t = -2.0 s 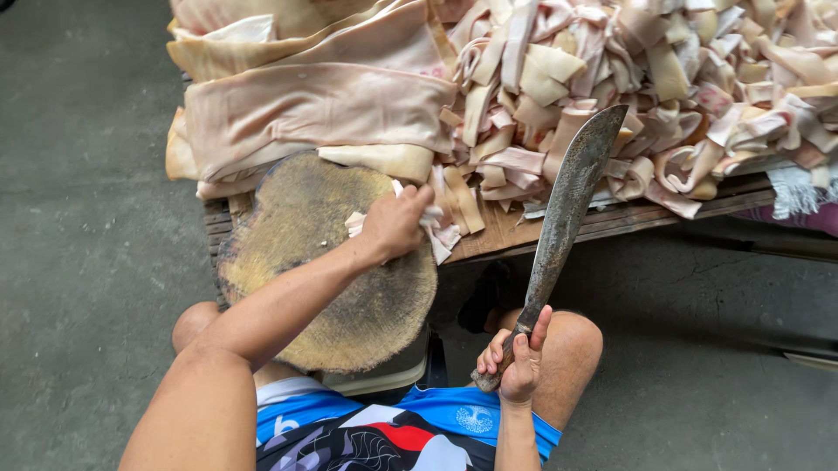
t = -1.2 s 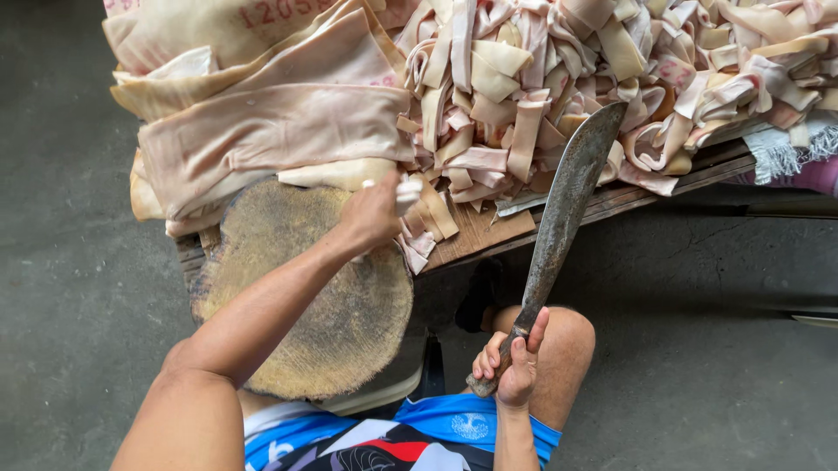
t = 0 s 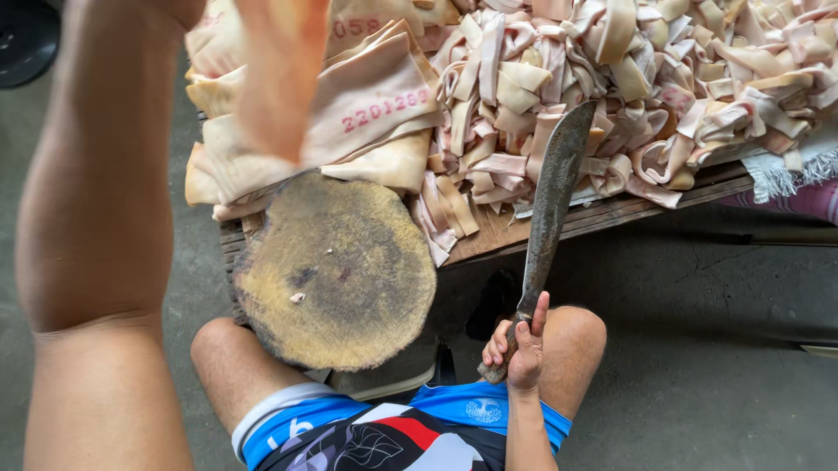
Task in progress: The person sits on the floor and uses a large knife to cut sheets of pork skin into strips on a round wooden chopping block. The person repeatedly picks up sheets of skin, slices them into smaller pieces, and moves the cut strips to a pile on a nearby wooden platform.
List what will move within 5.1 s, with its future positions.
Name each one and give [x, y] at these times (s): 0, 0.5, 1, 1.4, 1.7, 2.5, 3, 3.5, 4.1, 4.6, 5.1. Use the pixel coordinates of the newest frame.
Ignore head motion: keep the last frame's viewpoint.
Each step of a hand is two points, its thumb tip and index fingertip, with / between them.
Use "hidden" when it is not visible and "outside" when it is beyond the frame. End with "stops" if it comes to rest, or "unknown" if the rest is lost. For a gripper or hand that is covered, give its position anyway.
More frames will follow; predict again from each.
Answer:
large machete knife: [545, 235] [540, 242] [375, 237] [474, 204] [377, 240] [395, 204] [366, 238] [457, 221] [391, 219] [353, 223] [350, 250]
long pink pork skin sheet: hidden [309, 248] [317, 265] [321, 256] [322, 262] [329, 260] [326, 263] [306, 272] [298, 282] [290, 287] [286, 287]
right hand: [526, 325]/[547, 295] [521, 338]/[541, 306] [413, 320]/[411, 285] [453, 365]/[473, 330] [417, 326]/[412, 295] [435, 340]/[439, 310] [412, 346]/[411, 310] [435, 408]/[449, 401] [424, 391]/[429, 362] [411, 349]/[404, 309] [395, 341]/[390, 307]

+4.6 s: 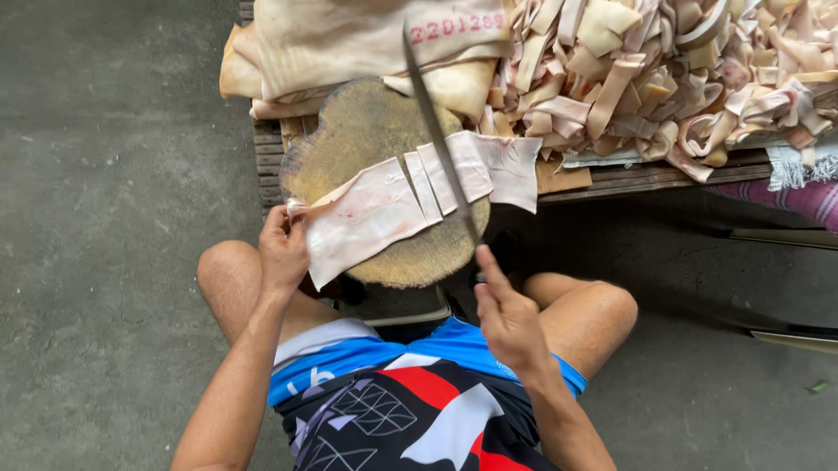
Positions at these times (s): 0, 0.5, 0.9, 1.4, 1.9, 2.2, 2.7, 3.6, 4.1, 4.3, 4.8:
large machete knife: [446, 160] [421, 193] [429, 151] [449, 149] [411, 180] [449, 137] [444, 148] [371, 206] [390, 210] [441, 202] [527, 214]
long pink pork skin sheet: [363, 217] [357, 216] [361, 212] [380, 209] [363, 212] [367, 210] [360, 216] [366, 218] [362, 222] [389, 211] hidden
bunch of pink skin strips: hidden hidden hidden hidden hidden hidden hidden [426, 180] [426, 180] [426, 180] [412, 205]
left hand: [303, 209]/[305, 209] [306, 208]/[309, 211] [313, 208]/[312, 205] [340, 196]/[331, 191] [326, 198]/[332, 192] [326, 195]/[329, 192] [325, 199]/[327, 197] [308, 198]/[312, 191] [351, 187]/[339, 184] [386, 183]/[385, 178] [435, 223]/[454, 178]
right hand: [480, 293]/[484, 250] [451, 289]/[452, 255] [449, 307]/[461, 275] [480, 302]/[487, 258] [449, 283]/[449, 246] [460, 318]/[484, 290] [480, 315]/[491, 275] [413, 302]/[413, 265] [430, 298]/[436, 259] [460, 310]/[474, 265] [500, 299]/[502, 262]

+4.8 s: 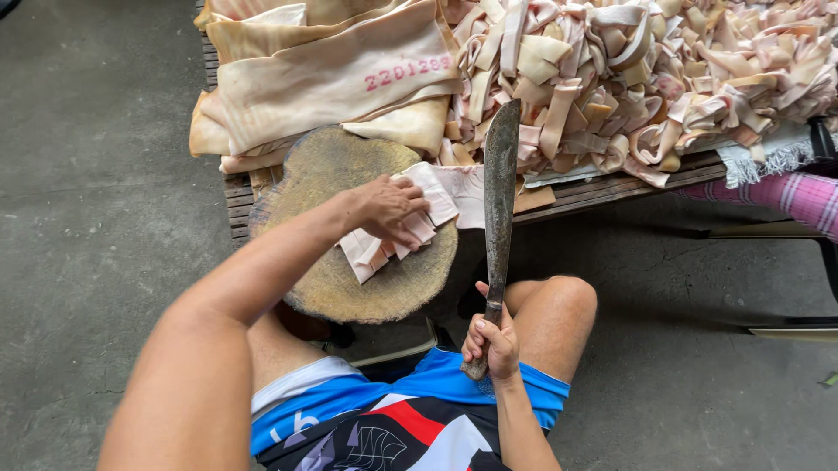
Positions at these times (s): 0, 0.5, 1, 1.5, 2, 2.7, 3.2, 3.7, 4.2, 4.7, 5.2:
large machete knife: [498, 235] [485, 232] [537, 215] [554, 231] [517, 233] [404, 203] [404, 237] [382, 218] [474, 172] [411, 175] [374, 223]
short pork skin end piece: [457, 194] [457, 194] [457, 194] [482, 193] [405, 241] [359, 259] [352, 263] [354, 254] [359, 243] [355, 241] [327, 252]
bunch of pink skin strips: [388, 238] [372, 254] [498, 57] hidden hidden hidden hidden hidden hidden hidden hidden
left hand: [411, 253]/[426, 207] [357, 254]/[371, 230] [516, 76]/[494, 52] [451, 181]/[431, 169] [355, 241]/[359, 226] [301, 265]/[310, 250] [295, 264]/[303, 252] [305, 258]/[312, 246] [314, 252]/[322, 240] [314, 246]/[318, 233] [312, 251]/[310, 233]
right hand: [480, 321]/[480, 283] [477, 321]/[475, 283] [501, 308]/[503, 274] [517, 306]/[517, 273] [498, 324]/[498, 285] [453, 325]/[453, 282] [440, 318]/[438, 284] [430, 325]/[427, 294] [471, 343]/[487, 314] [452, 314]/[456, 271] [424, 305]/[419, 273]

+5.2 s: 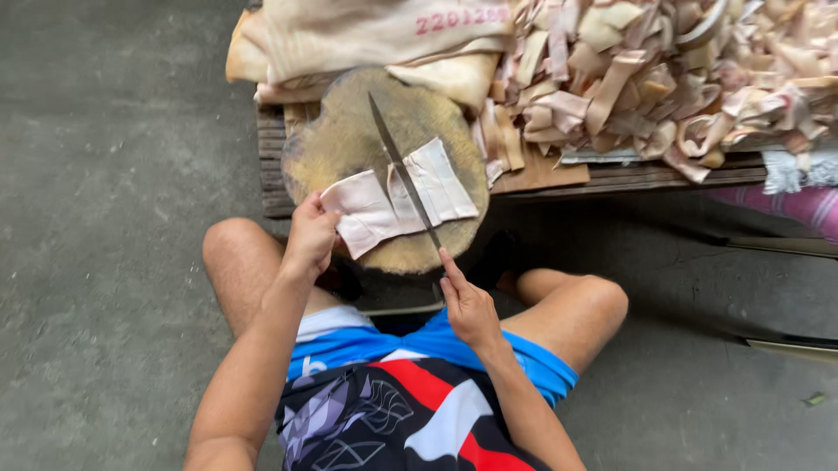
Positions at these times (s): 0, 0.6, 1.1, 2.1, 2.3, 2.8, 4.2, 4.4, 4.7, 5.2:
large machete knife: [412, 194] [403, 183] [449, 175] [400, 213] [417, 188] [395, 212] [482, 216] [556, 214] [542, 220] [558, 213]
short pork skin end piece: [363, 213] [383, 212] [381, 206] [385, 214] [387, 217] [386, 216] hidden hidden hidden hidden
bunch of narrow pale skin strips: hidden hidden hidden hidden hidden [441, 187] [441, 187] [448, 197] [431, 191] [458, 207]
left hand: [344, 211]/[345, 194] [371, 223]/[361, 220] [356, 215]/[359, 222] [364, 218]/[367, 223] [365, 217]/[369, 225] [338, 222]/[343, 225] [406, 198]/[411, 171] [468, 222]/[499, 184] [365, 230]/[440, 189] [406, 219]/[495, 206]
right hand: [447, 285]/[448, 252] [438, 299]/[444, 259] [468, 287]/[476, 247] [427, 298]/[431, 259] [446, 298]/[451, 257] [430, 298]/[430, 260] [490, 313]/[502, 277] [528, 306]/[551, 277] [525, 304]/[546, 275] [534, 293]/[557, 265]

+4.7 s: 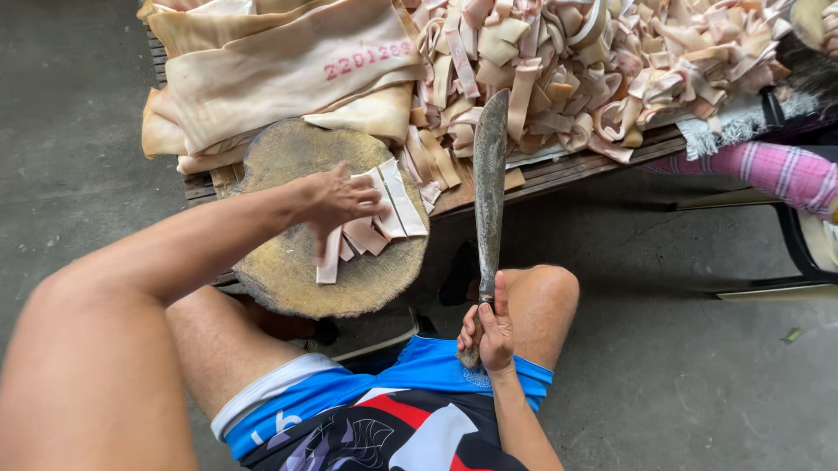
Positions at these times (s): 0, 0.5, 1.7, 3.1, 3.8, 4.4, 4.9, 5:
large machete knife: [488, 225] [502, 216] [551, 216] [594, 241] [410, 212] [411, 223] [395, 195] [403, 205]
bunch of narrow pale skin strips: [371, 222] [401, 232] [493, 19] hidden hidden hidden hidden hidden
pork skin sheet with red number stamp: [295, 76] [295, 76] [295, 76] hidden [359, 245] [360, 235] [332, 258] [336, 262]
left hand: [318, 269]/[387, 212] [358, 249]/[444, 218] [499, 36]/[483, 29] unknown
right hand: [487, 309]/[502, 277] [493, 298]/[510, 266] [525, 288]/[546, 264] [563, 330]/[581, 297] [461, 312]/[459, 273] [454, 317]/[451, 282] [431, 285]/[432, 247] [436, 296]/[438, 257]

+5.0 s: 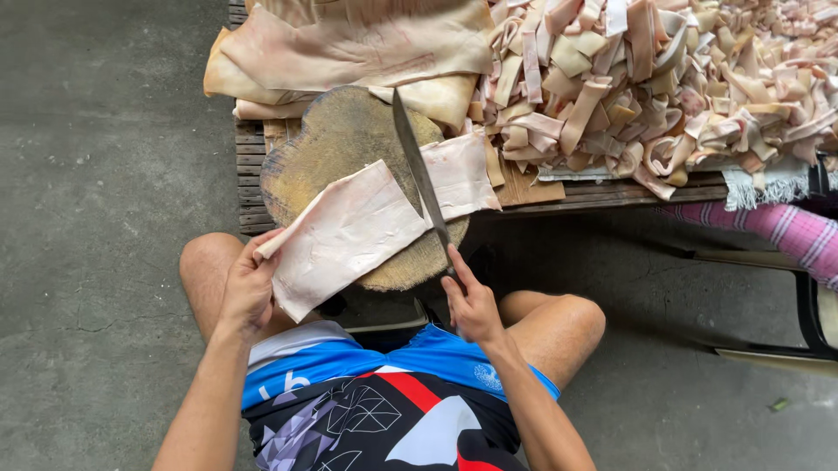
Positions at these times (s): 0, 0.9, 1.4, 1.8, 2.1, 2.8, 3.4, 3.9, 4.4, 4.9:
large machete knife: [424, 190] [409, 206] [485, 169] [429, 196] [420, 174] [379, 210] [409, 200] [373, 214] [398, 182] [472, 165]
pork skin sheet with red number stamp: [347, 237] [347, 227] [353, 229] [346, 232] [359, 230] [343, 225] [357, 223] [344, 218] stops
left hand: [278, 249]/[282, 233] [289, 230]/[295, 220] [299, 226]/[303, 217] [300, 228]/[304, 218] [314, 226]/[317, 215] [322, 222]/[325, 207] [330, 236]/[320, 216] [305, 212]/[305, 209] stops
right hand: [444, 284]/[450, 246] [440, 303]/[441, 269] [471, 328]/[491, 298] [453, 293]/[457, 256] [443, 315]/[454, 285] [419, 310]/[417, 277] [449, 304]/[451, 262] [418, 299]/[413, 267] [440, 327]/[446, 296] [463, 329]/[474, 293]

